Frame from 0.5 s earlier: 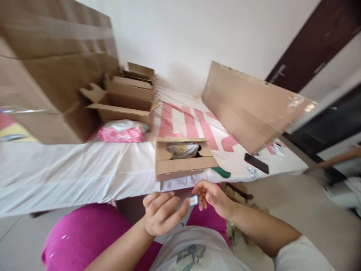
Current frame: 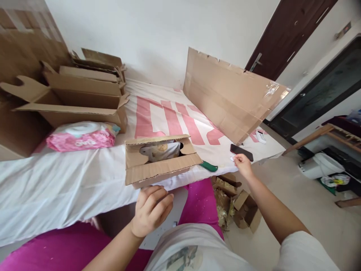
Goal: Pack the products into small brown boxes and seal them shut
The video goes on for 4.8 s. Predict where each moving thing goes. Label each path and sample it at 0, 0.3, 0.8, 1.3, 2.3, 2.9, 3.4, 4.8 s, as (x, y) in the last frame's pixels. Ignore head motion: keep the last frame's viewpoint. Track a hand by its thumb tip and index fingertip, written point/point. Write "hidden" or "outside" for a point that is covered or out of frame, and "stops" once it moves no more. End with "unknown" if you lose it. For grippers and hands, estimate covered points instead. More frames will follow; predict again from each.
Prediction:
small brown cardboard box with a pouch inside: (161, 160) (161, 160) (161, 160) (161, 160) (166, 160) (166, 161) (166, 170) (175, 178)
left hand: (169, 197)/(172, 199) (172, 196)/(176, 196) (171, 197)/(175, 198) (103, 187)/(115, 167) (136, 182)/(141, 179) (137, 183)/(139, 178) (144, 190)/(142, 170) (143, 186)/(146, 173)
right hand: (229, 157)/(233, 159) (231, 161)/(233, 161) (231, 163)/(235, 162) (200, 150)/(198, 147) (143, 138)/(136, 139) (145, 139)/(141, 144) (153, 148)/(147, 155) (178, 155)/(176, 161)

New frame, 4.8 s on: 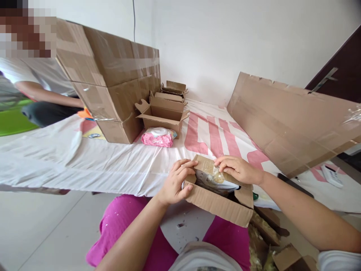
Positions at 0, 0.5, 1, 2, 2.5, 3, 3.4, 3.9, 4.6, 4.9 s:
small brown cardboard box with a pouch inside: (218, 190) (219, 184) (220, 183) stops
left hand: (194, 186)/(196, 176) (197, 181)/(195, 175) (203, 183)/(205, 171) stops
right hand: (224, 168)/(220, 174) (244, 163)/(245, 165) (230, 172)/(225, 165) (224, 162)/(223, 164) (224, 165)/(216, 162) (221, 164)/(220, 167) (222, 162)/(221, 165) (218, 163)/(217, 166) (221, 158)/(221, 163) (218, 160)/(221, 162)

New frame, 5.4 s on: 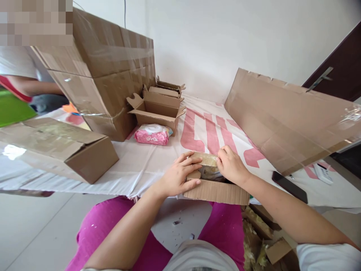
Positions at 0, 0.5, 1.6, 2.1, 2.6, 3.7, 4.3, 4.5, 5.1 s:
scraps of clear packing tape: hidden (218, 159) (261, 161) (262, 171) (262, 175) hidden (225, 152) (236, 144) hidden
left hand: (201, 182)/(204, 168) (201, 182)/(204, 169) (199, 179)/(202, 168) (190, 209)/(203, 173) (196, 166)/(192, 173) (198, 168)/(192, 168) (205, 177)/(196, 173) (204, 176)/(196, 174) (204, 171)/(197, 170)
right hand: (219, 157)/(217, 159) (219, 152)/(220, 155) (261, 159)/(260, 155) (263, 166)/(259, 166) (263, 170)/(261, 164) (224, 168)/(222, 172) (228, 151)/(227, 153) (237, 148)/(234, 145) (224, 170)/(227, 179)

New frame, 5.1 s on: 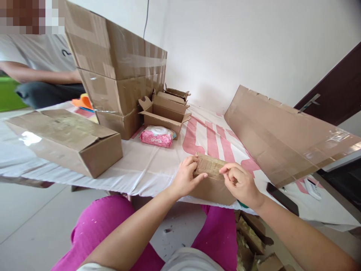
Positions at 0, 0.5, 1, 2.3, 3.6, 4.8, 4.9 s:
small brown cardboard box with a pouch inside: (215, 180) (215, 179) (215, 180) (220, 177) (223, 196) stops
scraps of clear packing tape: hidden hidden hidden (260, 176) (246, 183) (221, 168) (222, 166)
left hand: (207, 174)/(201, 173) (204, 167)/(200, 171) (205, 168)/(199, 174) (203, 170)/(201, 174) (211, 206)/(215, 179) (216, 201)/(215, 182) (216, 201)/(215, 182)
right hand: (226, 174)/(229, 182) (220, 168)/(216, 171) (218, 163)/(216, 166) (259, 173)/(254, 176) (248, 180)/(240, 178) (218, 164)/(214, 162) (215, 165)/(211, 164)

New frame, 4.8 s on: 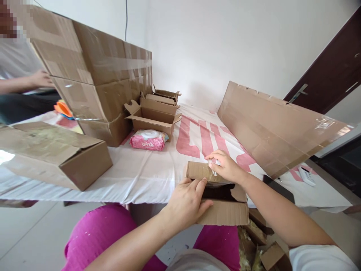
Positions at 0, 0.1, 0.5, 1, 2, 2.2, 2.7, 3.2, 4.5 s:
small brown cardboard box with a pouch inside: (217, 193) (217, 193) (216, 191) (216, 199) (219, 206) (220, 206) (217, 202) (217, 199) (220, 196)
scraps of clear packing tape: (214, 166) (214, 165) (210, 165) (215, 175) (221, 182) (222, 182) (218, 179) hidden (224, 165)
left hand: (210, 200)/(208, 181) (210, 200)/(208, 181) (210, 198)/(207, 180) (206, 193)/(206, 184) (204, 188)/(208, 182) (204, 188)/(209, 182) (202, 182)/(206, 176) (202, 180)/(206, 174) (202, 178)/(207, 172)
right hand: (211, 163)/(206, 161) (207, 164)/(203, 163) (207, 161)/(205, 166) (216, 174)/(214, 178) (222, 180)/(219, 184) (221, 180)/(220, 185) (219, 183)/(209, 175) (218, 176)/(212, 180) (226, 163)/(224, 167)

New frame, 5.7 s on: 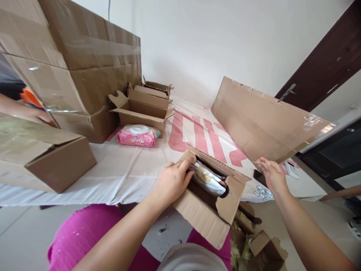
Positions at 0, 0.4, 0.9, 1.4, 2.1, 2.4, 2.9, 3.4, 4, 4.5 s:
small brown cardboard box with a pouch inside: (209, 193) (215, 188) (190, 174) (186, 165) stops
scraps of clear packing tape: (259, 163) (252, 169) (241, 176) (228, 185) (214, 224) (214, 220) (213, 220) (204, 218) (192, 227) (194, 219)
left hand: (190, 171)/(194, 162) (193, 174)/(198, 165) (159, 154)/(157, 157) (151, 166)/(138, 153) (210, 223)/(212, 229) (208, 217)/(212, 220) (206, 221)/(209, 223) (207, 227)/(209, 217) unknown
right hand: (264, 160)/(264, 163) (239, 185)/(238, 180) (220, 182)/(217, 179) (226, 183)/(225, 178) (215, 225)/(218, 224) (212, 217)/(215, 220) (229, 205)/(228, 207) (205, 213)/(197, 210) (196, 219)/(188, 220) (197, 217)/(196, 218)

